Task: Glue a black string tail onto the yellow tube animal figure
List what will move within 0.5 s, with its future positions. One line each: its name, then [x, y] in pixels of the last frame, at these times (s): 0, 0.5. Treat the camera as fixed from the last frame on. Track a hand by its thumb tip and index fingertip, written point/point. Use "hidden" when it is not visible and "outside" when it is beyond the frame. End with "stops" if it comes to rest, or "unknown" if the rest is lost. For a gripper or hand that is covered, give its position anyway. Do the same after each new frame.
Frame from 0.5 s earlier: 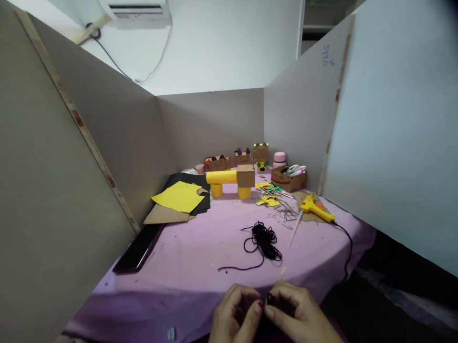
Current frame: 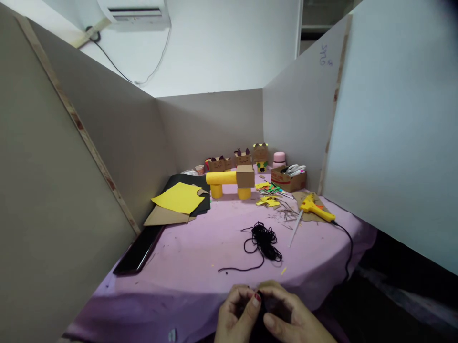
right hand: [267, 318]/[254, 302] [264, 322]/[263, 322]

